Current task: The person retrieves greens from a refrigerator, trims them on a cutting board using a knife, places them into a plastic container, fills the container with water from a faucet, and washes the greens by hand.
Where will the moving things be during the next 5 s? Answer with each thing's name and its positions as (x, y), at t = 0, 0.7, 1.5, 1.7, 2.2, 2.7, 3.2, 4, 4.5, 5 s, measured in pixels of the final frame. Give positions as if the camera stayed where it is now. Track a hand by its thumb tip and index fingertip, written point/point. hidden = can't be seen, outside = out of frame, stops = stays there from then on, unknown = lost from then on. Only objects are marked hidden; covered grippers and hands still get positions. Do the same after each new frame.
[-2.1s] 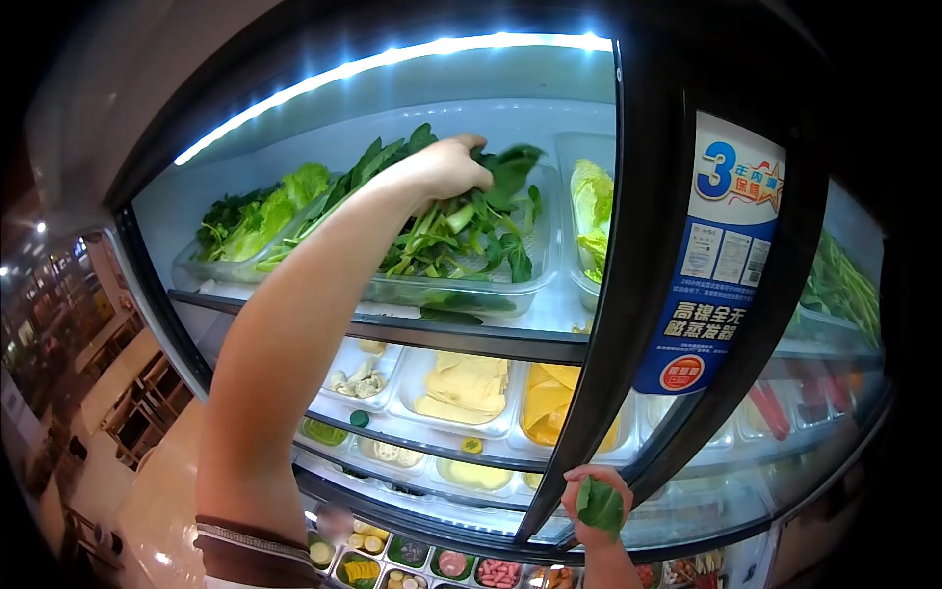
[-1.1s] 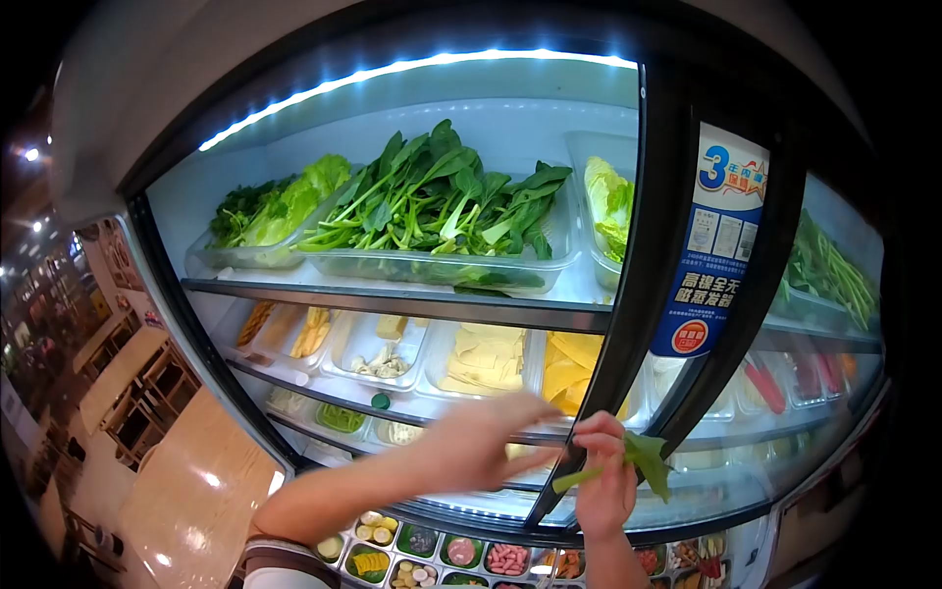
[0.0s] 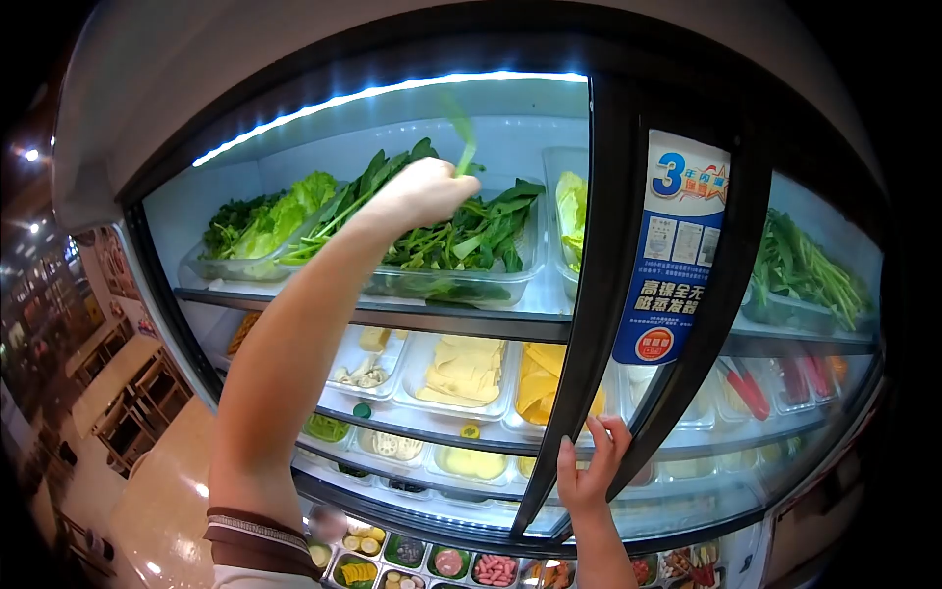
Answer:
handful of dark leafy greens: (468, 231) (427, 180) (479, 222) (452, 214) (459, 221) (456, 216) (445, 224) stops
sliding glass door with blue sticker: (726, 353) (726, 353) (726, 353) (726, 353) (726, 353) (726, 353) (728, 362) (454, 365) (339, 375) (415, 385)
left hand: (469, 186)/(450, 201) (432, 184)/(437, 193) (487, 218)/(483, 228) (456, 204)/(451, 211) (460, 203)/(446, 200) (457, 208)/(439, 193) (399, 215)/(395, 211) (326, 579)/(326, 581) outside (275, 559)/(276, 562)
right hand: (565, 444)/(587, 422) (564, 446)/(587, 422) (562, 447)/(585, 424) (561, 446)/(584, 424) (561, 448)/(584, 425) (559, 447)/(583, 425) (552, 472)/(577, 441) (315, 439)/(328, 396) (209, 397)/(218, 362) (191, 412)/(206, 382)

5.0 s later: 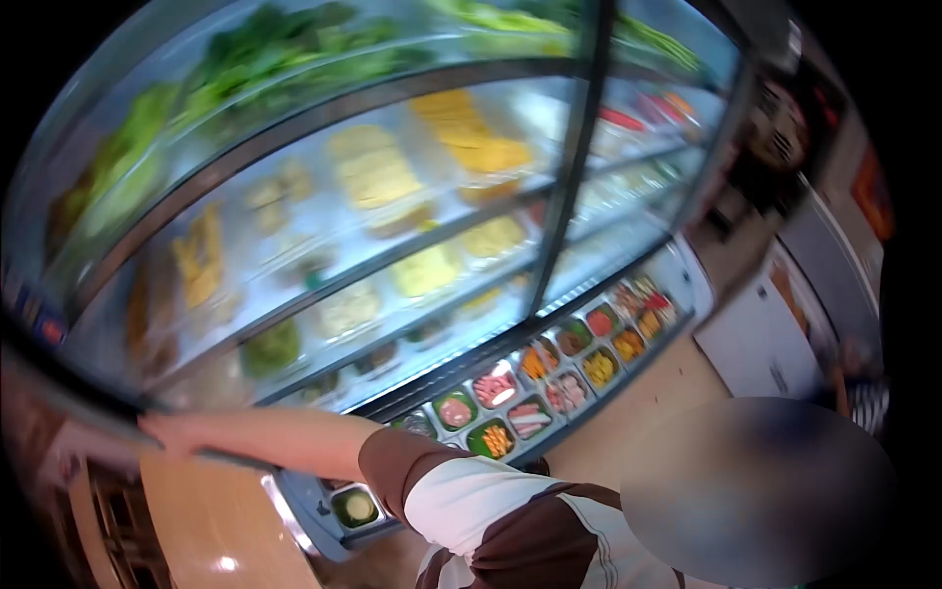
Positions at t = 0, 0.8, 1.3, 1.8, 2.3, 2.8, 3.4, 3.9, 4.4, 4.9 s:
sliding glass door with blue sticker: (346, 221) (606, 221) stops
hinged fridge door with red certificates: hidden (726, 159) (726, 159) (726, 159) (726, 159) (717, 145) (739, 158) (768, 200) stops
clear plastic bag of bok choy: hidden hidden hidden hidden hidden hidden hidden (729, 155) (719, 151) (770, 182)
left hand: (346, 534)/(349, 537) (623, 397)/(619, 400) (622, 361)/(615, 362) (701, 283)/(700, 289) (721, 192)/(713, 186) (715, 167)/(703, 161) (765, 231)/(763, 221) (753, 233)/(750, 232) (716, 159)/(710, 155) (761, 177)/(761, 179)
right hand: (157, 466)/(141, 421) (694, 462)/(691, 465) (729, 433)/(725, 437) (759, 376)/(755, 378) (770, 294)/(766, 299) (766, 280)/(763, 285) (769, 237)/(763, 230) (785, 240)/(783, 237) (781, 247)/(782, 247) (774, 231)/(764, 237)

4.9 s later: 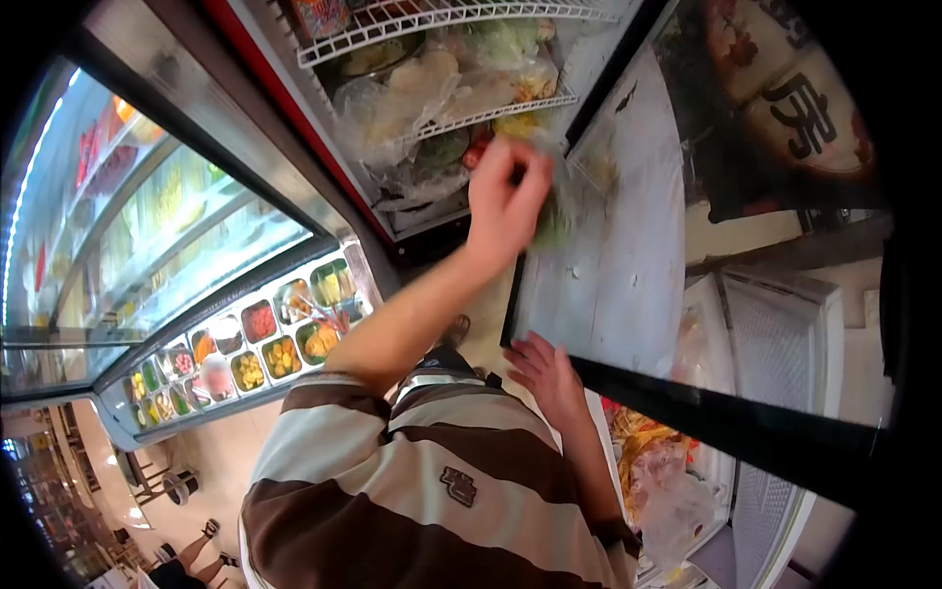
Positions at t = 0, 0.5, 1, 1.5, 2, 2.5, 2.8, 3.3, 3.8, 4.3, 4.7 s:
hinged fridge door with red certificates: (677, 236) (672, 247) (672, 247) (672, 247) (672, 247) (478, 101) (594, 82) (676, 101) hidden hidden hidden
clear plastic bag of bok choy: (551, 206) (525, 354) (559, 444) (625, 457) (633, 418) (607, 373) (634, 331) (694, 197) (769, 219) (787, 187) (796, 164)
black doorway curtain with Chinese characters: (787, 96) (787, 96) (787, 96) (787, 96) (787, 96) (787, 96) (787, 96) (787, 96) (787, 96) (801, 115) (757, 46)
left hand: (545, 164)/(536, 171) (514, 482)/(534, 467) (468, 395)/(474, 394) (436, 268)/(433, 255) (488, 365)/(490, 357) (435, 319)/(428, 278) (553, 282)/(546, 256) (651, 176)/(646, 173) (739, 169)/(735, 162) (799, 141)/(799, 134) (796, 59)/(798, 57)
right hand: (562, 344)/(527, 335) (560, 347)/(518, 330) (608, 449)/(588, 426) (618, 455)/(612, 428) (629, 406)/(622, 372) (623, 350)/(603, 319) (636, 348)/(625, 316) (675, 193)/(704, 224) (770, 217)/(766, 228) (781, 191)/(778, 195) (798, 178)/(791, 176)

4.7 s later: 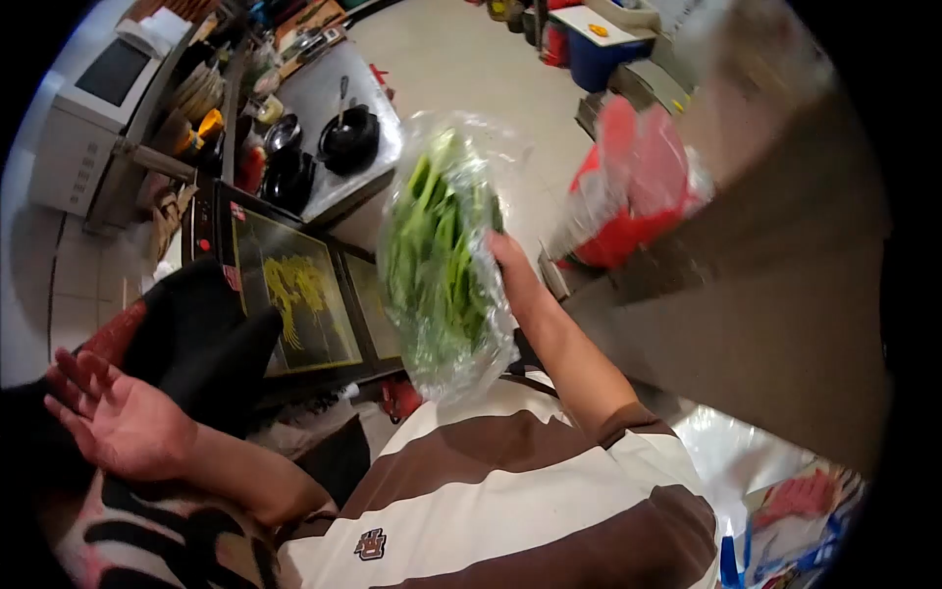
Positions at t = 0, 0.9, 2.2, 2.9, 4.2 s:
clear plastic bag of bok choy: (445, 258) outside outside (327, 3) (312, 5)
left hand: (70, 420)/(52, 384) outside outside (326, 1)/(316, 11) (319, 4)/(305, 12)
right hand: (480, 234)/(456, 216) outside outside outside (302, 2)/(303, 4)

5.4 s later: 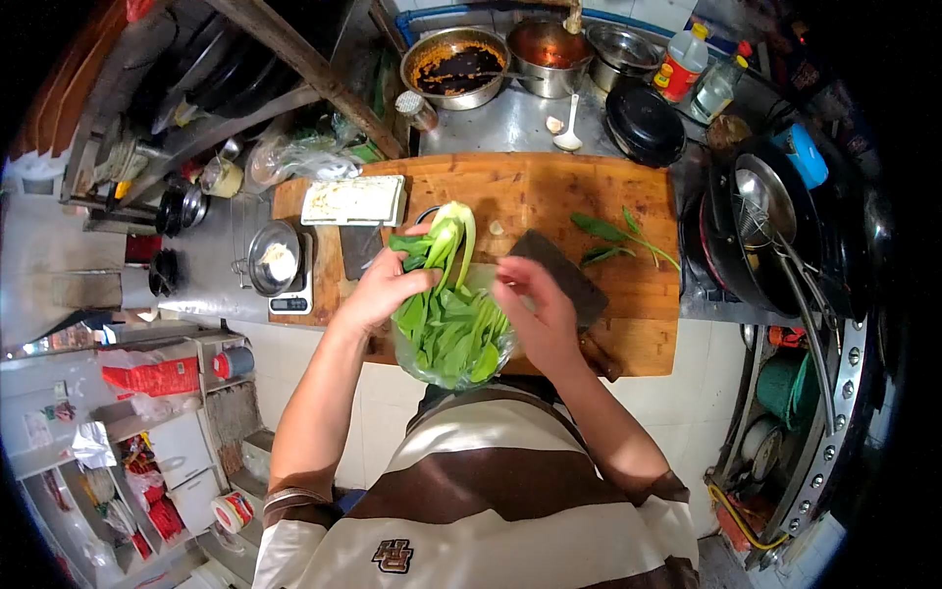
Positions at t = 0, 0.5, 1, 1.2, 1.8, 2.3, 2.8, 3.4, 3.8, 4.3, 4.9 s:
clear plastic bag of bok choy: (453, 336) (447, 354) (459, 315) (445, 321) (502, 291) (462, 302) (436, 286) stops
bunch of bok choy: (442, 265) (472, 290) (555, 310) (513, 334) (517, 303) (535, 265) (539, 257) (543, 279) (549, 306) (534, 311) (536, 320)
bunch of bok choy: hidden hidden hidden hidden hidden (470, 290) (385, 246) (499, 268) (511, 305) (488, 310) (456, 301)
left hand: (435, 279)/(438, 230) (474, 274)/(472, 238) (482, 338)/(451, 294) (486, 327)/(454, 277) (499, 287)/(490, 251) (462, 305)/(462, 253) (372, 242)/(385, 184) (489, 261)/(478, 203) (497, 288)/(505, 236) (481, 268)/(489, 247) (467, 259)/(464, 237)
right hand: (499, 295)/(499, 268) (501, 251)/(476, 242) (551, 274)/(531, 259) (488, 316)/(486, 305) (492, 268)/(501, 262) (506, 223)/(513, 223) (536, 217)/(539, 201) (573, 230)/(533, 219) (565, 259)/(539, 242) (539, 296)/(523, 250) (519, 290)/(522, 257)

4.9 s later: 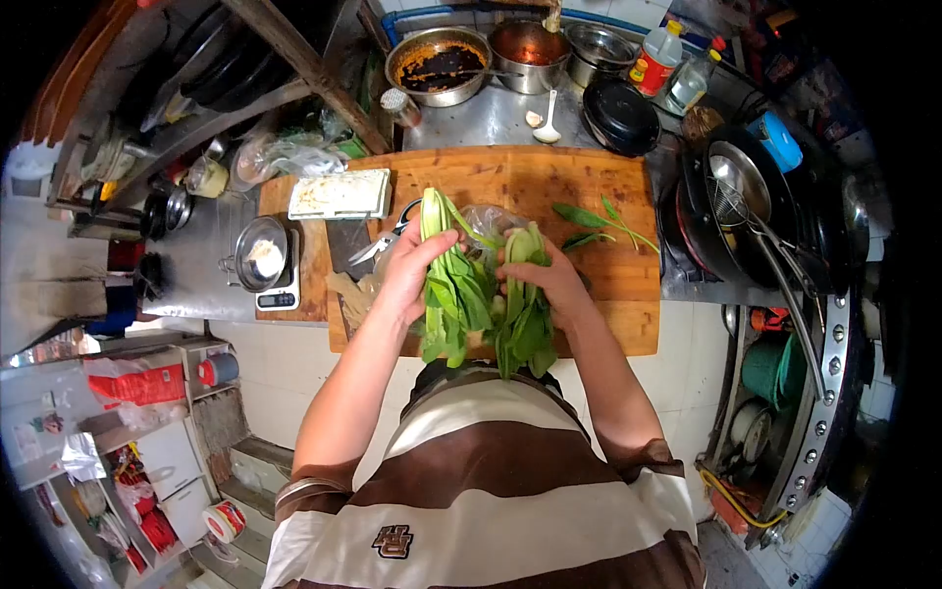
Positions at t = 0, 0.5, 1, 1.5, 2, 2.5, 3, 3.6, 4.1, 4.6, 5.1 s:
cleaver with wooden handle: (574, 280) (574, 280) (574, 280) (574, 280) (574, 280) (574, 280) (603, 272) (662, 237) (650, 263) (637, 271) (644, 272)
bunch of bok choy: (524, 297) (501, 272) (499, 281) (496, 277) (469, 296) (454, 308) (534, 307) (558, 307) (552, 303) (547, 308) (542, 300)
left hand: (457, 239)/(453, 219) (486, 284)/(477, 216) (471, 243)/(463, 195) (507, 291)/(452, 202) (478, 299)/(438, 218) (472, 292)/(468, 215) (542, 317)/(547, 254) (570, 304)/(580, 238) (567, 304)/(553, 257) (587, 319)/(566, 260) (570, 306)/(549, 257)
right hand: (507, 268)/(508, 239) (498, 262)/(511, 218) (509, 257)/(510, 218) (523, 262)/(504, 221) (453, 316)/(494, 240) (565, 312)/(576, 305) (573, 338)/(580, 296) (629, 305)/(628, 283) (623, 324)/(623, 316) (617, 332)/(618, 323) (624, 339)/(622, 324)

